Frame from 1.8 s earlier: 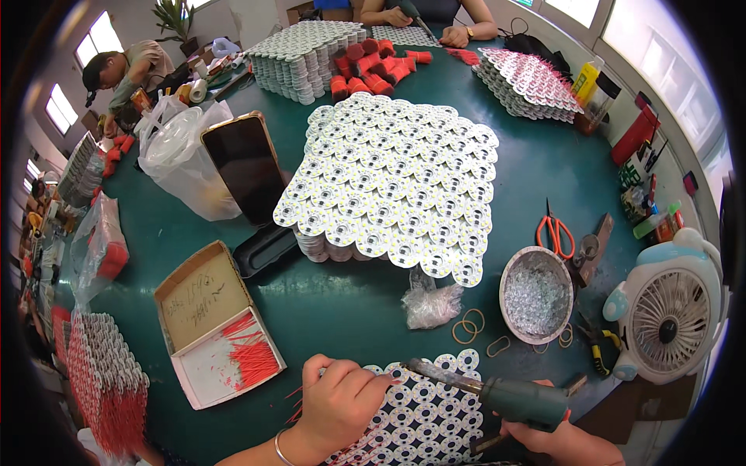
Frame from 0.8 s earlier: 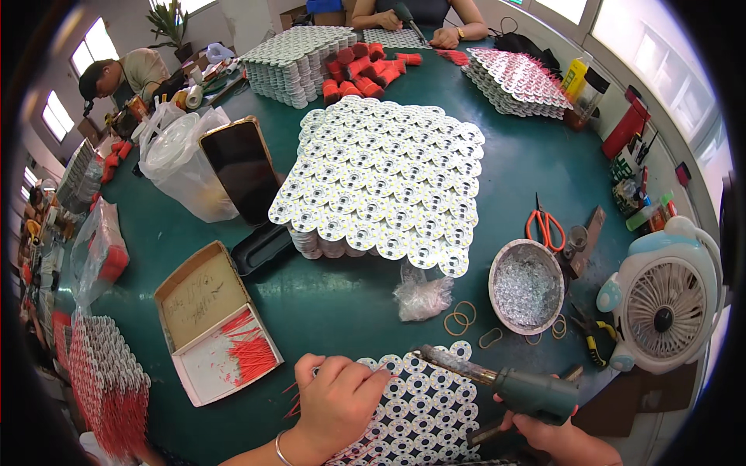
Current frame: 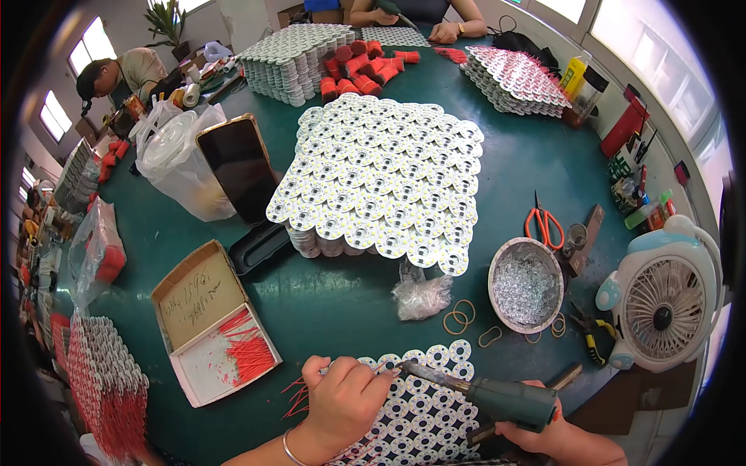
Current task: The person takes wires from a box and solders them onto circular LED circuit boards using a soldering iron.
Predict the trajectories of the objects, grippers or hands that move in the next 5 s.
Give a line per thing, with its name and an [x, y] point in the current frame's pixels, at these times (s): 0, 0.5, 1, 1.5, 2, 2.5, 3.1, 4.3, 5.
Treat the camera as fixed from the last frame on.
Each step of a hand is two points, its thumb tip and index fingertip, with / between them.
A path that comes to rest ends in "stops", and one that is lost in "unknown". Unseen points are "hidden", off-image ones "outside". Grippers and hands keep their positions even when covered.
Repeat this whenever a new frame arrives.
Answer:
green soldering gun: [492, 396] [520, 392] [506, 411] [488, 427] [480, 427] [509, 426] [490, 433] [526, 417] [518, 422]
left hand: [381, 382]/[386, 378] [382, 382]/[386, 381] [351, 407]/[357, 402] [376, 399]/[383, 392] [377, 398]/[383, 392] [379, 402]/[385, 397] [385, 408]/[391, 403] [250, 349]/[245, 331] [251, 338]/[254, 332]
right hand: [497, 422]/[498, 398] [512, 427]/[505, 405] [498, 437]/[492, 419] [478, 451]/[490, 426] [479, 447]/[487, 421] [490, 447]/[491, 422] [482, 457]/[498, 425] [505, 443]/[492, 419] [502, 447]/[495, 425]

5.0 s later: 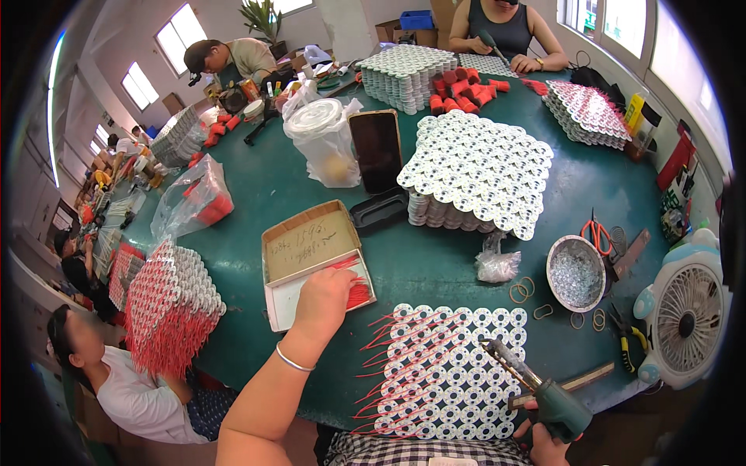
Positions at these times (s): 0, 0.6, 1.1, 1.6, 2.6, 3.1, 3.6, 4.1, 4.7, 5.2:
green soldering gun: [552, 400] [549, 396] [545, 391] [537, 372] [559, 410] [546, 421] [528, 418] [522, 414] [531, 419] [525, 420]
small bunch of red wires: [353, 280] [341, 281] [308, 274] [447, 394] [452, 392] [451, 372] [453, 363] [452, 361] [452, 363] [455, 366]
left hand: [347, 284]/[351, 280] [332, 290]/[335, 285] [305, 277]/[314, 275] [440, 399]/[452, 392] [435, 396]/[441, 393] [434, 377]/[443, 372] [439, 371]/[446, 364] [438, 370]/[447, 364] [440, 368]/[446, 364] [443, 375]/[449, 370]
right hand: [534, 422]/[532, 401] [531, 415]/[528, 399] [526, 418]/[531, 393] [527, 406]/[517, 365] [549, 437]/[540, 408] [517, 435]/[525, 409] [510, 437]/[524, 406] [509, 437]/[532, 403] [510, 440]/[531, 408] [508, 445]/[535, 410]

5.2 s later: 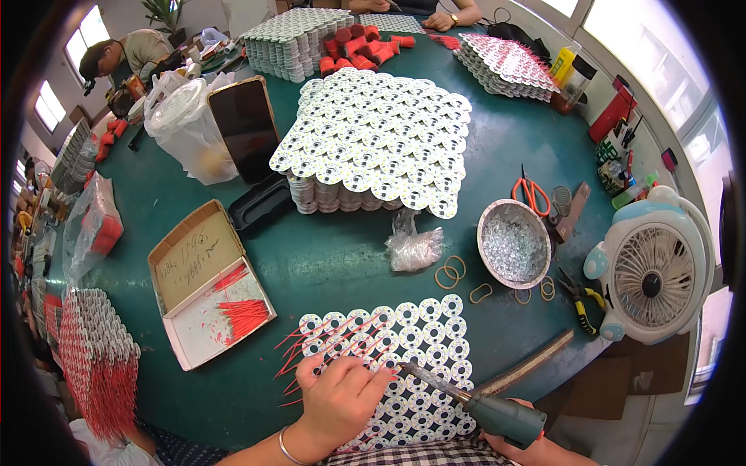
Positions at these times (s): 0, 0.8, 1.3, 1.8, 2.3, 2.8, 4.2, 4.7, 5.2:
green soldering gun: [487, 411] [508, 406] [485, 415] [502, 419] [488, 423] [490, 421] [505, 422] [488, 432] [484, 432]
small bunch of red wires: [390, 370] [390, 379] [385, 386] [387, 387] [392, 391] [390, 390] [386, 407] [394, 408] [394, 407]
left hand: [379, 382]/[384, 377] [382, 383]/[385, 378] [372, 398]/[382, 390] [376, 395]/[383, 391] [383, 401]/[388, 396] [382, 399]/[385, 398] [372, 416]/[381, 409] [381, 418]/[393, 415] [384, 417]/[392, 413]
right hand: [476, 438]/[496, 400] [488, 426]/[490, 399] [482, 437]/[478, 422] [483, 438]/[482, 415] [482, 444]/[480, 431] [482, 442]/[480, 429] [497, 440]/[486, 427] [484, 451]/[483, 438] [480, 449]/[479, 437]

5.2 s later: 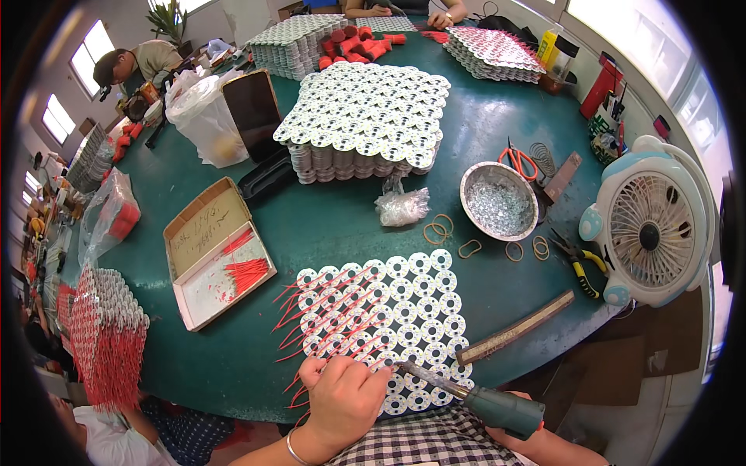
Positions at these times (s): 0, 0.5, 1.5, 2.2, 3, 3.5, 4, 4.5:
green soldering gun: [487, 405] [500, 404] [512, 407] [492, 417] [497, 420] [492, 421] [510, 418] [499, 424]
small bunch of red wires: [389, 370] [385, 378] [384, 384] [392, 389] [387, 401] [387, 403] [390, 410] [392, 408]
left hand: [380, 382]/[387, 376] [377, 389]/[385, 385] [377, 395]/[385, 389] [382, 402]/[389, 395] [376, 412]/[385, 407] [379, 413]/[383, 410] [382, 421]/[389, 414] [388, 418]/[390, 413]
right hand: [484, 425]/[482, 411] [491, 433]/[489, 409] [499, 430]/[494, 415] [488, 438]/[486, 421] [492, 444]/[490, 424] [487, 441]/[485, 429] [499, 440]/[496, 423] [496, 445]/[490, 432]

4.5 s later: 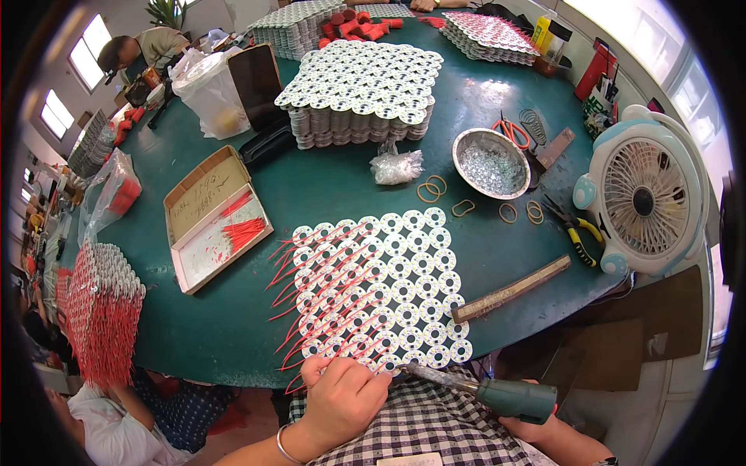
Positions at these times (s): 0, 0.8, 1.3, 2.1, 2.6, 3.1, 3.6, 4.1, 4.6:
green soldering gun: [499, 396] [528, 313] [534, 295] [558, 271] [537, 261] [527, 260] [522, 258] [530, 249] [585, 205]
small bunch of red wires: hidden hidden hidden hidden hidden [257, 233] [245, 218] [221, 207] [379, 225]
left hand: [383, 385]/[385, 379] outside/[402, 464] unknown
right hand: [496, 420]/[490, 404] [522, 350]/[509, 319] [526, 336]/[520, 300] [553, 307]/[541, 277] [534, 297]/[520, 272] [525, 292]/[513, 271] [521, 292]/[510, 270] [531, 286]/[514, 264] [589, 229]/[579, 182]

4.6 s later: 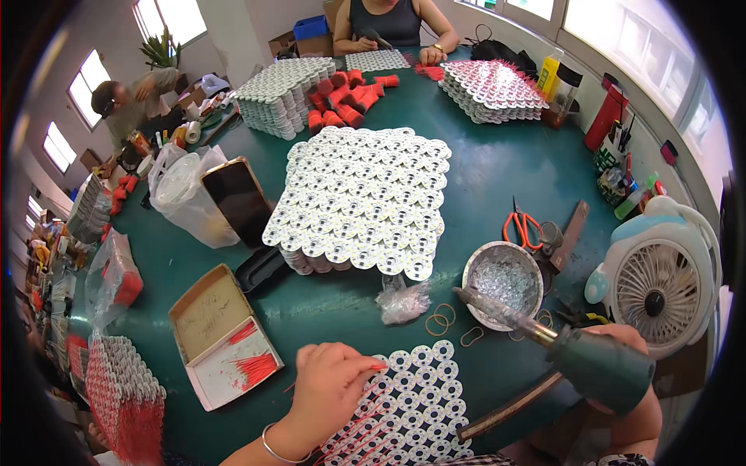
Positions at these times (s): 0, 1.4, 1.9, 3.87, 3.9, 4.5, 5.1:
green soldering gun: [577, 355] [474, 390] [505, 391] [481, 397] [481, 397] [552, 373] [490, 421]
small bunch of red wires: [377, 367] [385, 366] [383, 369] [393, 369] [393, 369] [388, 374] [388, 385]
left hand: [371, 373]/[378, 365] [377, 378]/[381, 372] [374, 378]/[378, 371] [387, 379]/[391, 374] [386, 379]/[391, 374] [383, 379]/[383, 376] [382, 400]/[388, 389]
right hand: [577, 376]/[575, 335] [485, 413]/[484, 388] [501, 419]/[495, 396] [481, 421]/[485, 397] [481, 422]/[485, 398] [536, 400]/[530, 377] [480, 437]/[484, 416]

